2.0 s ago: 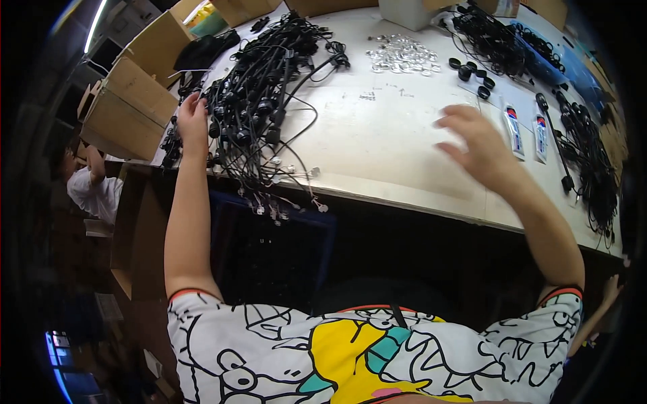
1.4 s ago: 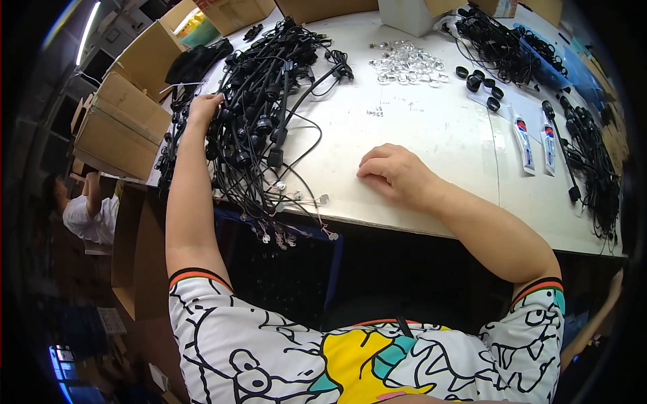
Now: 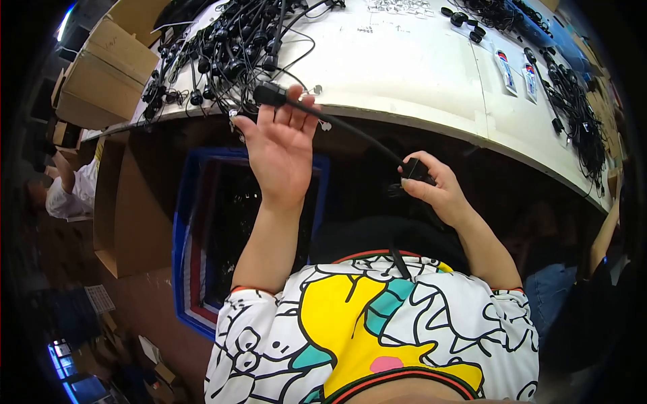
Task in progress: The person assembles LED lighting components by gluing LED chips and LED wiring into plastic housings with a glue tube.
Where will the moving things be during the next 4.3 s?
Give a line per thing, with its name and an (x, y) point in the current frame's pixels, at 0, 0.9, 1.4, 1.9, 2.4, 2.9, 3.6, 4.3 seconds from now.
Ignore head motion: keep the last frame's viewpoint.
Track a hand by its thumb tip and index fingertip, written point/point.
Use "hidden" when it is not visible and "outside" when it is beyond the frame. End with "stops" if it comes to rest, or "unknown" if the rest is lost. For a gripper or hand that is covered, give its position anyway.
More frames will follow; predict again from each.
black gooseneck LED lamp housing with wiring: (339, 123) (371, 124) (410, 175) (400, 175) (407, 189) (410, 189) (410, 170) (405, 158)
left hand: (238, 115)/(276, 93) (367, 127)/(384, 108) (423, 189)/(422, 159) (388, 163)/(385, 167) (398, 184)/(399, 182) (401, 187)/(398, 187) (403, 170)/(405, 169) (399, 158)/(401, 162)
right hand: (406, 183)/(407, 170) (432, 163)/(430, 144) (411, 170)/(409, 163) (413, 178)/(415, 173) (418, 191)/(418, 197) (422, 187)/(420, 195) (424, 171)/(421, 166) (419, 170)/(417, 163)

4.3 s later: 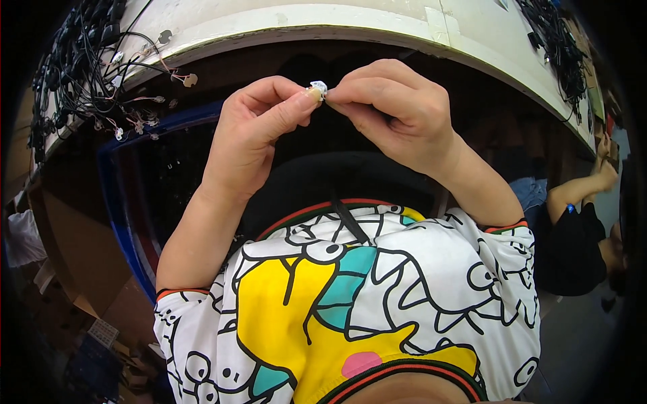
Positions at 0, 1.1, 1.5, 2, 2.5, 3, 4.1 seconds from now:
black gooseneck LED lamp housing with wiring: (318, 94) (232, 54) (270, 80) (292, 97) (293, 113) (288, 111) (318, 72)
white and blue glue tube: hidden hidden outside (409, 114) (391, 135) (387, 150) outside
left hand: (307, 98)/(313, 100) (265, 42)/(265, 52) (323, 91)/(299, 84) (331, 116)/(317, 100) (332, 137)/(321, 119) (313, 136)/(311, 113) (320, 92)/(346, 55)
right hand: (346, 106)/(341, 97) outside outside (370, 109)/(392, 121) (354, 122)/(369, 134) (332, 133)/(351, 140) outside

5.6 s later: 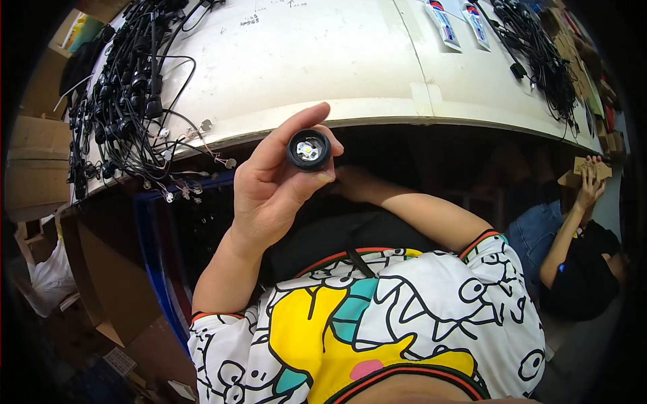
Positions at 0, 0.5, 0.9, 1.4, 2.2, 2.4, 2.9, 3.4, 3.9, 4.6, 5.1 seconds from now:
black gooseneck LED lamp housing with wiring: (308, 149) (291, 155) (288, 165) (315, 170) (313, 165) (323, 152) (237, 134) (242, 156) (276, 143) (289, 133) (293, 142)
small clear round lens: hidden hidden hidden hidden hidden hidden hidden (323, 35) (323, 34) (287, 123) (294, 137)
left hand: (332, 179)/(324, 110) (321, 179)/(303, 111) (318, 193)/(295, 137) (295, 180)/(322, 159) (301, 174)/(323, 154) (318, 178)/(332, 134) (241, 154)/(255, 115) (239, 175)/(262, 134) (278, 158)/(289, 129) (299, 148)/(303, 138) (305, 159)/(309, 139)
right hand: (328, 192)/(331, 188) (325, 184)/(324, 187) (361, 165)/(355, 160) (365, 161)/(361, 158) (361, 166)/(359, 164) (357, 169)/(356, 170) outside (318, 29)/(327, 34) (326, 34)/(329, 26) (302, 131)/(279, 113) outside

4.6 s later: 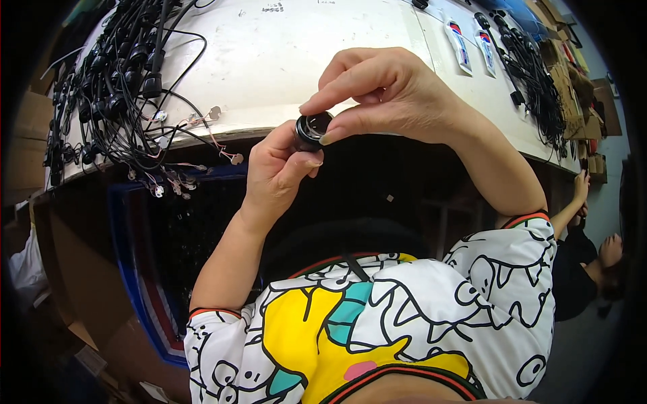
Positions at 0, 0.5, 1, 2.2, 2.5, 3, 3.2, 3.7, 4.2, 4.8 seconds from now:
black gooseneck LED lamp housing with wiring: (309, 133) (311, 143) (307, 142) (302, 154) (322, 151) (336, 160) (338, 164) (352, 165) (356, 161) (359, 161)
small clear round lens: (318, 124) (312, 139) (308, 138) (305, 148) (327, 144) hidden hidden hidden hidden hidden
black plastic ring cap: (422, 3) (426, 3) (391, 4) (369, 58) (357, 83) (352, 153) (355, 158) (373, 160) (377, 162) (381, 159)
left hand: (320, 151)/(323, 140) (322, 162)/(326, 142) (314, 164)/(321, 141) (311, 176)/(313, 154) (320, 172)/(325, 146) (346, 180)/(346, 153) (354, 182)/(350, 153) (368, 185)/(364, 160) (370, 180)/(363, 159) (372, 183)/(371, 163)
right hand: (335, 134)/(312, 112) (424, 7)/outside outside/(383, 0) (373, 68)/(374, 47) (369, 100)/(361, 73) (377, 163)/(358, 133) (381, 171)/(361, 138) (388, 178)/(392, 143) (394, 177)/(382, 142) (395, 172)/(380, 134)

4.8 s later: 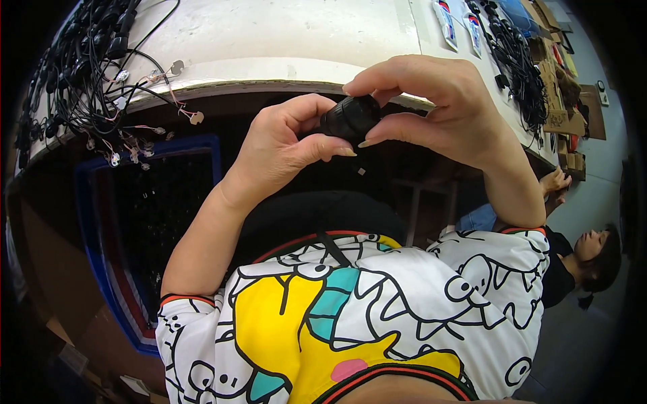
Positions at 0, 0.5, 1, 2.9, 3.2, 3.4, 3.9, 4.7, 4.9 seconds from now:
black gooseneck LED lamp housing with wiring: (334, 121) (332, 131) (336, 147) (233, 34) (224, 28) (277, 57) (321, 78) (211, 52) (234, 62)
small clear round lens: hidden hidden hidden (236, 15) (224, 3) (290, 34) hidden hidden hidden
black plastic ring cap: (360, 115) (355, 124) (362, 146) (235, 17) (225, 5) (288, 37) (340, 60) (197, 14) (228, 24)
left hand: (347, 146)/(347, 124) (341, 153)/(344, 131) (337, 171)/(346, 148) (212, 27)/(275, 50) (207, 32)/(262, 39) (278, 70)/(299, 67) (339, 97)/(334, 86) (174, 42)/(241, 19) (205, 52)/(264, 48)
right hand: (375, 131)/(360, 86) (379, 147)/(352, 82) (391, 175)/(360, 113) outside outside (331, 10)/outside (359, 72)/(358, 50) (327, 163)/(308, 155) (336, 141)/(319, 130)

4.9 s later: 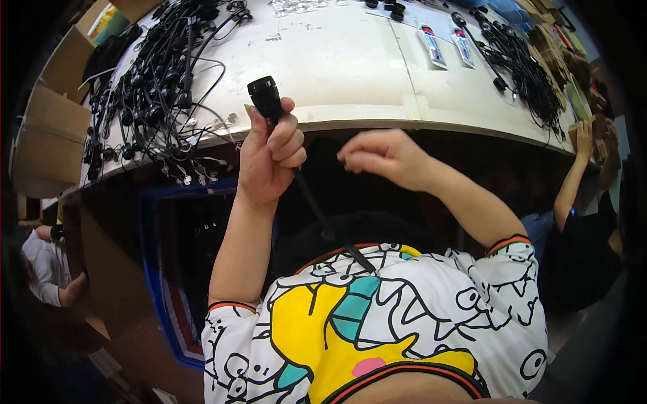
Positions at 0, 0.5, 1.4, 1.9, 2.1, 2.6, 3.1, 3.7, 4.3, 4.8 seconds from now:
black gooseneck LED lamp housing with wiring: (271, 113) (309, 122) (275, 66) (258, 55) (258, 56) (258, 54) (259, 50) (288, 98) (330, 130) (327, 125)
black plastic ring cap: (263, 89) (305, 99) (273, 51) (255, 39) (255, 41) (254, 40) (254, 35) (290, 81) (340, 117) (335, 113)
small white wiping cloth: hidden hidden outside outside outside (253, 8) hidden hidden hidden hidden
left hand: (252, 108)/(288, 103) (279, 113)/(331, 127) (251, 60)/(293, 65) (241, 53)/(271, 47) (242, 55)/(271, 50) (243, 52)/(269, 47) (239, 50)/(270, 46) (254, 86)/(319, 95) (342, 142)/(343, 133) (340, 134)/(336, 124)
right hand: (354, 163)/(342, 158) (311, 89)/(298, 93) (330, 1)/outside outside outside (287, 37)/(263, 33) outside (310, 73)/(291, 60) (346, 125)/(340, 110) (339, 118)/(335, 104)

